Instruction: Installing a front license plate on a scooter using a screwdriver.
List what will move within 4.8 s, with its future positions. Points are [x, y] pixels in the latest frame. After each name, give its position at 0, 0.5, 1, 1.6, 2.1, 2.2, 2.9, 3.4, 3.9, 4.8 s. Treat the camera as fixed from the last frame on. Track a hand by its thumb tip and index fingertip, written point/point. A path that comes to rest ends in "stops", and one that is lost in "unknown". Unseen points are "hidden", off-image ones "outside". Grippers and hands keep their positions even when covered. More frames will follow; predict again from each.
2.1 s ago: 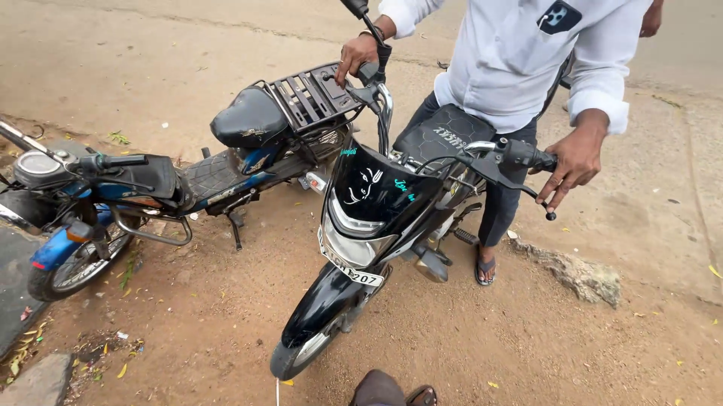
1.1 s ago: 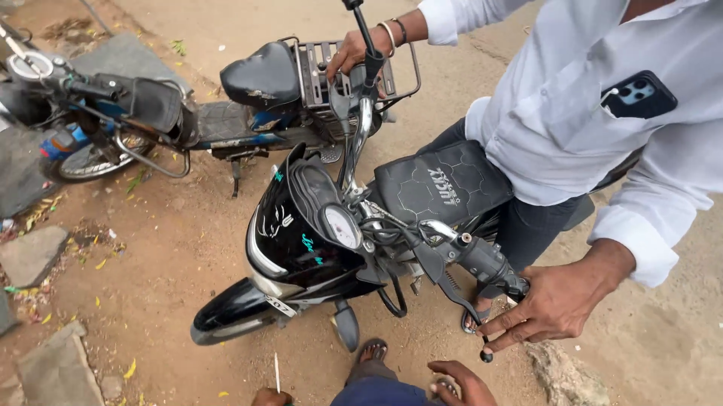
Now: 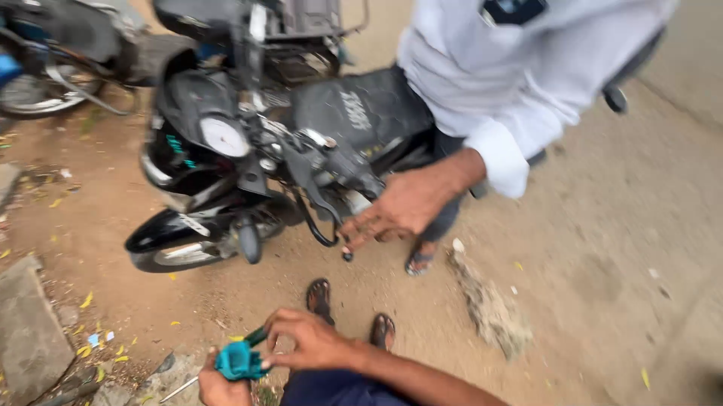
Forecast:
green-handled screwdriver: [215, 369] [238, 371] [264, 332] [187, 296] outside outside outside outside outside outside
teal cloth rag: [239, 361] [229, 391] [290, 360] [132, 327] [19, 356] [4, 365] outside outside outside outside
left hand: [228, 358]/[248, 354] [206, 375]/[233, 374] [272, 319]/[273, 318] [78, 322]/[84, 318] outside outside outside outside outside outside
right hand: [282, 359]/[281, 340] [663, 328]/[639, 329] [309, 348]/[295, 323] [216, 297]/[198, 281] outside outside outside outside outside outside

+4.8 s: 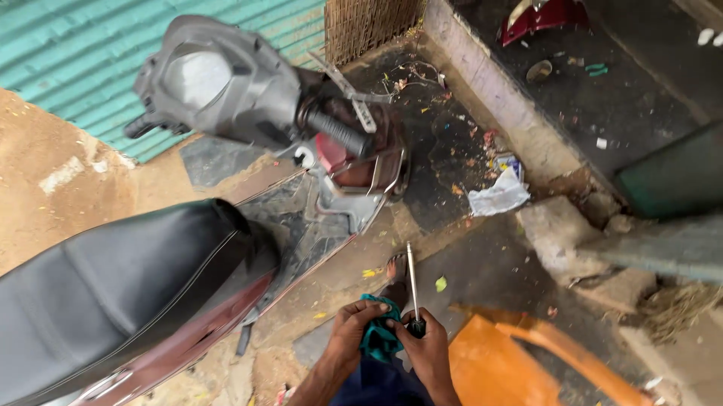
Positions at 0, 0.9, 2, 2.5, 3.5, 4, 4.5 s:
green-handled screwdriver: [415, 302] [484, 18] outside outside outside outside [373, 50]
teal cloth rag: [380, 332] [473, 46] [360, 18] stops
left hand: [383, 308]/[387, 314] [428, 56]/[429, 60] [364, 29]/[365, 27] [362, 37]/[357, 41] [358, 30]/[359, 35] [359, 54]/[364, 56] [361, 59]/[360, 59]
right hand: [393, 324]/[404, 324] [483, 38]/[485, 38] outside outside outside outside [370, 31]/[368, 45]

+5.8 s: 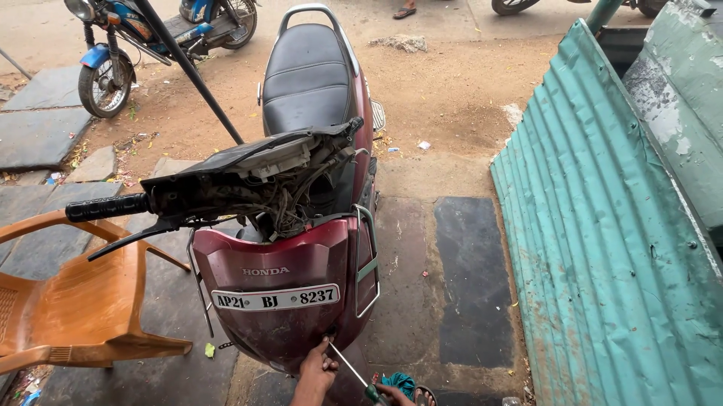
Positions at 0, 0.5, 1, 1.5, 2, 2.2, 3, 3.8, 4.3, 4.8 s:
green-handled screwdriver: hidden hidden hidden [365, 375] [338, 340] [330, 341] [320, 353] [332, 346] stops
left hand: [325, 336]/[330, 338] [325, 334]/[330, 334] [330, 335]/[328, 345] [325, 335]/[330, 338] [332, 338]/[334, 342] [333, 339]/[332, 343] [323, 340]/[337, 342] [325, 359]/[337, 349] [326, 351]/[336, 350] [331, 346]/[336, 347]

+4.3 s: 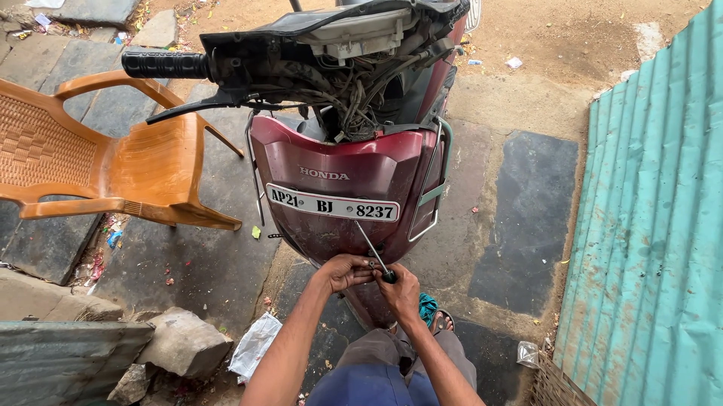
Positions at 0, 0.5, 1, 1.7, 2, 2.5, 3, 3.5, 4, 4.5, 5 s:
green-handled screwdriver: [377, 256] [374, 255] [367, 259] [399, 263] [416, 277] [412, 269] [393, 250] [398, 246] [389, 240] [380, 250] [381, 245]
small metal screw: [371, 267] hidden hidden hidden hidden hidden [382, 256] [379, 250] [378, 247] hidden hidden
left hand: [366, 261]/[376, 262] [371, 257]/[376, 259] [369, 261]/[372, 261] [371, 253]/[374, 263] [366, 255]/[352, 248] [367, 249]/[372, 227] [372, 251]/[373, 230] [372, 250]/[372, 244] [371, 249]/[370, 241] stops
right hand: [374, 272]/[381, 272] [374, 269]/[381, 268] [372, 271]/[377, 259] [395, 281]/[400, 278] [402, 291]/[404, 286] [397, 281]/[397, 275] [385, 265]/[387, 258] [385, 260]/[385, 255] [385, 254]/[388, 247] [379, 252]/[381, 245] [377, 250]/[380, 243]

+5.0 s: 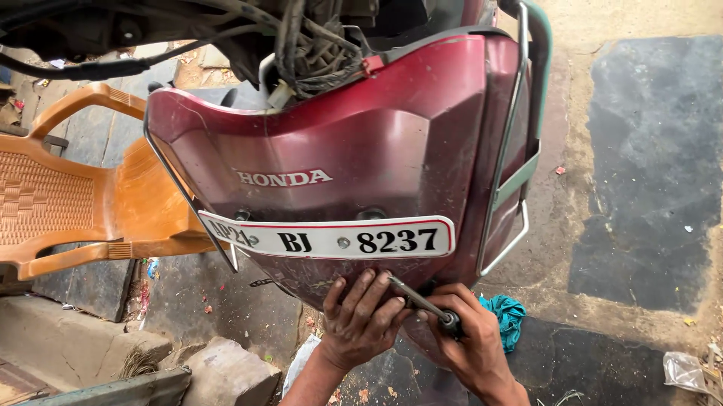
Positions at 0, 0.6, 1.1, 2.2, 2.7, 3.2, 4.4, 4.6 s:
green-handled screwdriver: [427, 306] [440, 299] [439, 300] [468, 324] [476, 361] [482, 393] [500, 398] [497, 394]
small metal screw: hidden [412, 297] hidden hidden hidden [421, 301] stops
left hand: [408, 309]/[398, 301] [412, 309]/[404, 297] [412, 307]/[409, 295] [413, 304]/[415, 300] [419, 304]/[417, 302] [417, 305]/[417, 303] [432, 308]/[413, 302] [433, 307]/[413, 301]
right hand: [420, 316]/[425, 303] [419, 312]/[424, 299] [414, 308]/[423, 298] [451, 354]/[466, 326] unknown

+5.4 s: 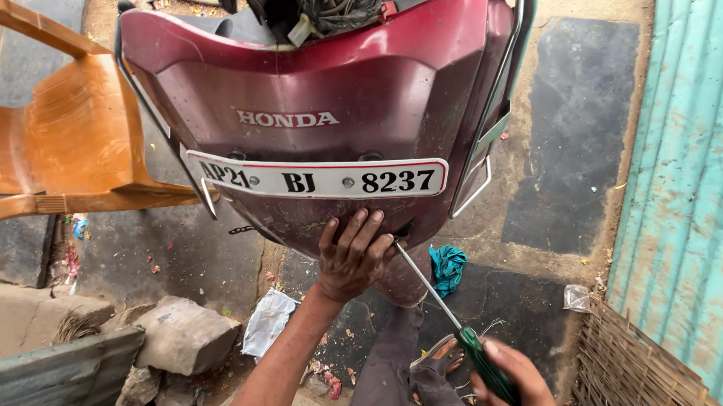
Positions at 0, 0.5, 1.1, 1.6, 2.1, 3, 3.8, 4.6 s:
green-handled screwdriver: [454, 321] [449, 315] [444, 311] [442, 307] [439, 310] [444, 298] stops
left hand: [398, 245]/[387, 241] [396, 241]/[382, 235] [396, 240]/[380, 232] [394, 238]/[381, 232] [393, 239]/[381, 231] [398, 234]/[383, 226] stops
right hand: [488, 352]/[464, 339] [458, 361]/[473, 322] [473, 341]/[459, 323] [463, 350]/[464, 320] [449, 349]/[462, 311] [463, 340]/[468, 310] [462, 339]/[462, 315] [462, 338]/[466, 310]

